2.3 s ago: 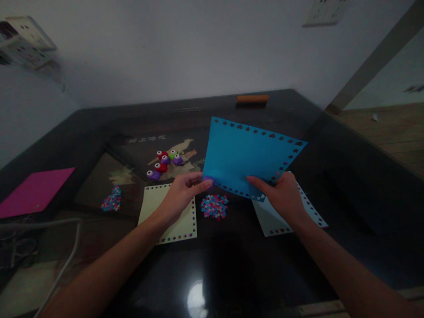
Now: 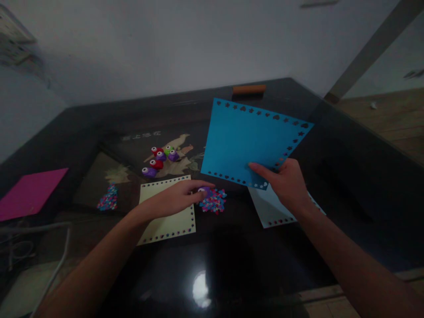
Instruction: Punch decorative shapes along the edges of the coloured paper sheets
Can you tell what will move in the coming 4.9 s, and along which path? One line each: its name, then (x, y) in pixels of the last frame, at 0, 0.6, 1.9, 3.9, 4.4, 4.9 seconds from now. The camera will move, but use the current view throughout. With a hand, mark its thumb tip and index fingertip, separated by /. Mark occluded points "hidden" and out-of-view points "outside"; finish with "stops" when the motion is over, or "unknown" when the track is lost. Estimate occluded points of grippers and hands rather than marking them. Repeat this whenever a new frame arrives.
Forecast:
bright blue paper sheet: (248, 142) (250, 139) (256, 135) (330, 148) (321, 151) (303, 165)
purple craft punch: (204, 192) (204, 185) (204, 178) hidden (243, 135) (249, 134)
left hand: (209, 192)/(216, 187) (213, 186)/(215, 187) (204, 176)/(209, 174) unknown
right hand: (249, 164)/(253, 169) (250, 164)/(257, 170) (259, 155)/(257, 160) (355, 150)/(346, 147) (351, 152)/(340, 147) (329, 162)/(323, 155)

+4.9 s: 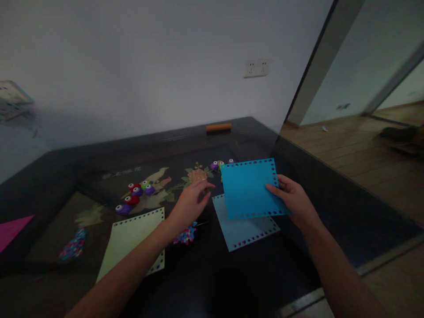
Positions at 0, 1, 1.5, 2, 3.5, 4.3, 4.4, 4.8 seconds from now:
bright blue paper sheet: (252, 189) (246, 213) (245, 213) (244, 213) (245, 214) stops
left hand: (209, 192)/(216, 188) (215, 226)/(220, 215) (218, 230)/(222, 215) (220, 233)/(223, 215) stops
right hand: (265, 185)/(265, 179) (256, 205)/(256, 194) (254, 206)/(254, 195) (253, 208)/(254, 197) (253, 208)/(252, 197) (258, 205)/(254, 196) stops

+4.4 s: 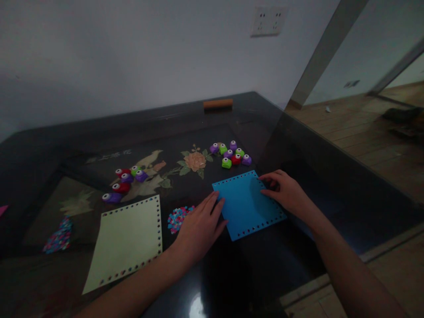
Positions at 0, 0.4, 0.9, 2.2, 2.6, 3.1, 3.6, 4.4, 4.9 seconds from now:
pale yellow paper sheet: (127, 238) (127, 238) (127, 238) (127, 238) (130, 238) (128, 238) (118, 236) (139, 222) (141, 228)
left hand: (223, 221)/(224, 201) (225, 220)/(224, 199) (198, 206)/(205, 190) (105, 216)/(114, 205) (120, 226)/(121, 204) (119, 228)/(119, 210) (103, 218)/(102, 213) (123, 235)/(122, 244) (129, 247)/(136, 237)
right hand: (263, 190)/(258, 180) (263, 190)/(259, 181) (262, 188)/(259, 180) (177, 192)/(172, 189) (149, 221)/(149, 195) (151, 221)/(146, 201) (148, 210)/(143, 198) (154, 189)/(154, 177) (152, 192)/(154, 180)

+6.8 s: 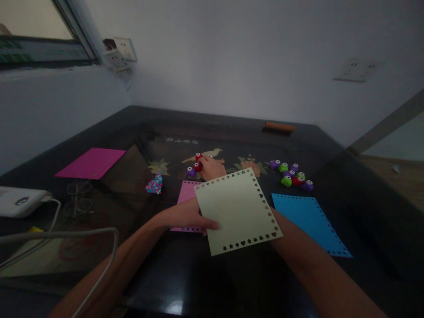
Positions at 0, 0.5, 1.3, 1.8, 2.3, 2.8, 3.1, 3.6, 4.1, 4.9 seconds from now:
pale yellow paper sheet: (237, 211) (238, 214) (230, 182) (228, 177) (228, 178) (229, 178) (233, 180) (235, 181) (232, 183) (231, 184)
red craft punch: (198, 166) (218, 179) (262, 208) (262, 206) (262, 209) (259, 211) (257, 214) stops
left hand: (219, 228)/(227, 208) (222, 234)/(231, 215) (232, 204)/(228, 203) (236, 201)/(231, 209) (234, 202)/(233, 209) (234, 203)/(229, 204) (236, 205)/(233, 205) (239, 207)/(236, 210) (238, 208)/(236, 208) (238, 209)/(235, 207)

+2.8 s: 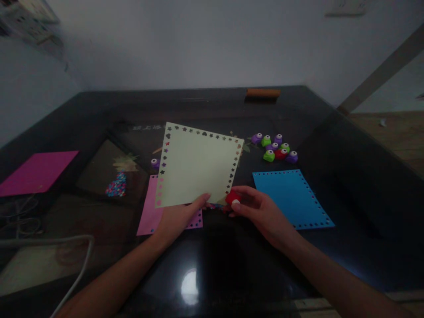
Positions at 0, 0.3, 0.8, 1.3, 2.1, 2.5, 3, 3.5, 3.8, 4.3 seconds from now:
left hand: (205, 194)/(202, 195) (208, 196)/(207, 195) (210, 197)/(209, 200) (210, 199)/(210, 198) stops
right hand: (230, 206)/(229, 191) (227, 210)/(226, 195) (227, 208)/(224, 198) (225, 211)/(224, 197) (224, 211)/(225, 201) (223, 211)/(224, 201) (224, 211)/(223, 202) (225, 211)/(225, 203) (224, 210)/(224, 203) (224, 208)/(224, 199)

